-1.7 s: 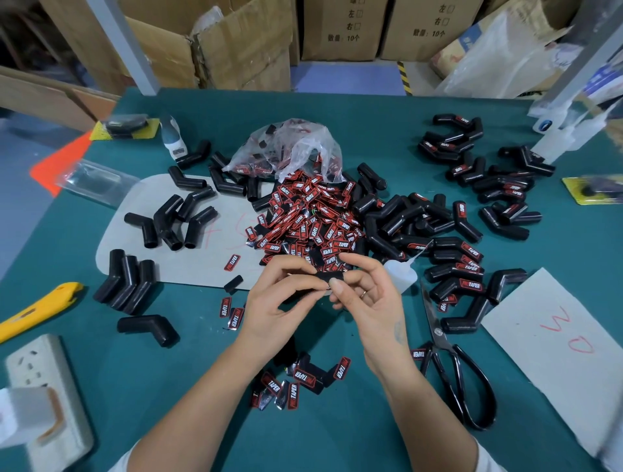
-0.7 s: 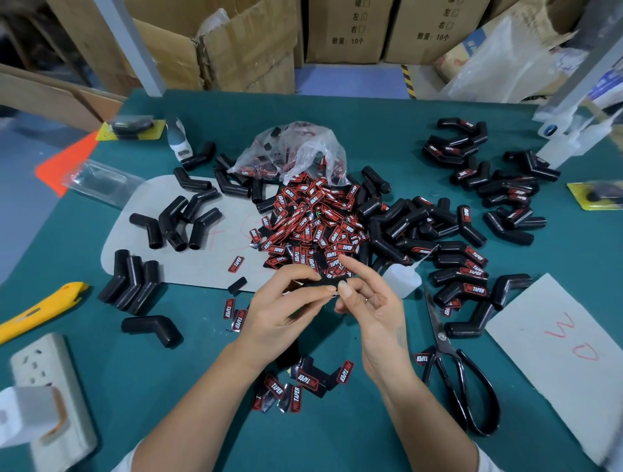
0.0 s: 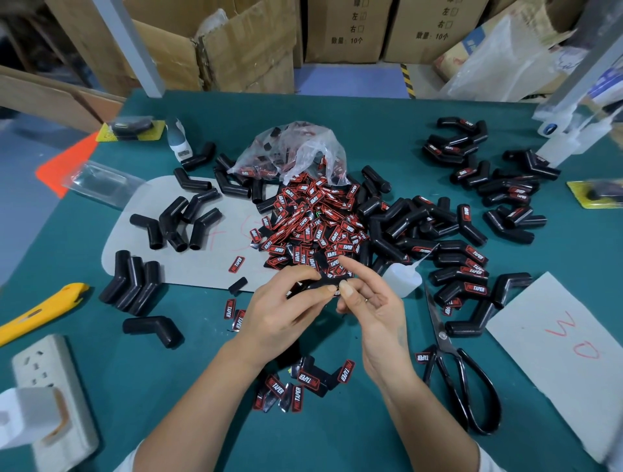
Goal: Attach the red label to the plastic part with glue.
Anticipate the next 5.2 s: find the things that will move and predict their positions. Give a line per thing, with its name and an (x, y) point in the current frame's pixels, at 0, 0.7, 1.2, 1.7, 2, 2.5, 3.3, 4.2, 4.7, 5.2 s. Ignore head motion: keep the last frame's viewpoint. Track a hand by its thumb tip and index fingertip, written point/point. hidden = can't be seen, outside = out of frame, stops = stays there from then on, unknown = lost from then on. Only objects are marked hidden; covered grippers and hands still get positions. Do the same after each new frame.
black angled plastic sleeve: (317, 283) (316, 283) (316, 283) (320, 282) (320, 283) (322, 288) (314, 287) (307, 290) (308, 293) (309, 295)
right hand: (343, 286)/(342, 260) (342, 286)/(344, 254) (342, 285)/(338, 257) (343, 286)/(342, 258) (345, 284)/(344, 257) (330, 290)/(343, 253) (345, 284)/(345, 251) (338, 287)/(341, 250) (338, 292)/(336, 253) (339, 293)/(334, 253)

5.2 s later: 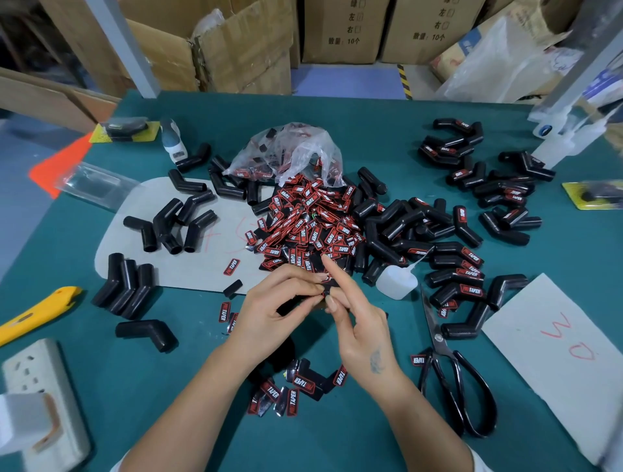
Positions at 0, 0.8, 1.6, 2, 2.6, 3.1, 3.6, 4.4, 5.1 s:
black angled plastic sleeve: (304, 298) (302, 298) (301, 300) (302, 295) (306, 292) (313, 292) (315, 292) (318, 292) (298, 280)
red TAPER label: (325, 287) (327, 291) (324, 294) (324, 291) (328, 288) (335, 292) (338, 294) (339, 286) (320, 276)
left hand: (316, 295)/(319, 290) (316, 292)/(321, 287) (312, 295)/(316, 288) (310, 293)/(316, 285) (312, 289)/(318, 273) (318, 296)/(317, 263) (319, 297)/(317, 265) (315, 296)/(326, 278) (306, 278)/(310, 269)
right hand: (334, 296)/(329, 256) (334, 294)/(337, 253) (337, 295)/(335, 263) (338, 293)/(338, 264) (344, 290)/(339, 262) (326, 295)/(339, 261) (334, 291)/(341, 262) (328, 293)/(343, 256) (340, 284)/(345, 255)

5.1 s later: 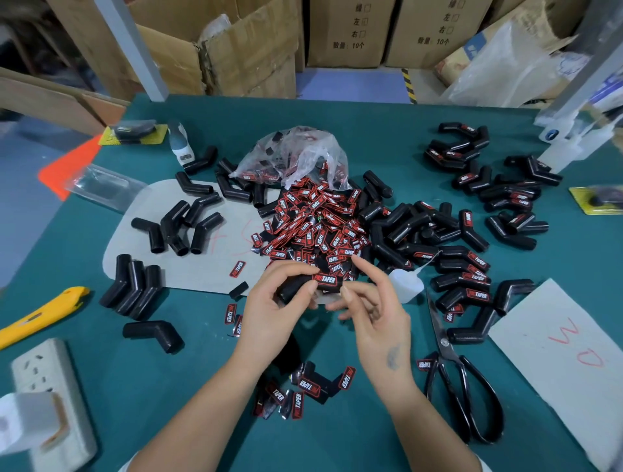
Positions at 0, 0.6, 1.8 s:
black angled plastic sleeve: (305, 283) (309, 298) (467, 303)
red TAPER label: (326, 279) (334, 292) (484, 302)
left hand: (312, 281)/(317, 272) (322, 292)/(326, 282) (330, 355)/(346, 335)
right hand: (347, 288)/(352, 259) (336, 294)/(334, 280) (496, 299)/(488, 309)

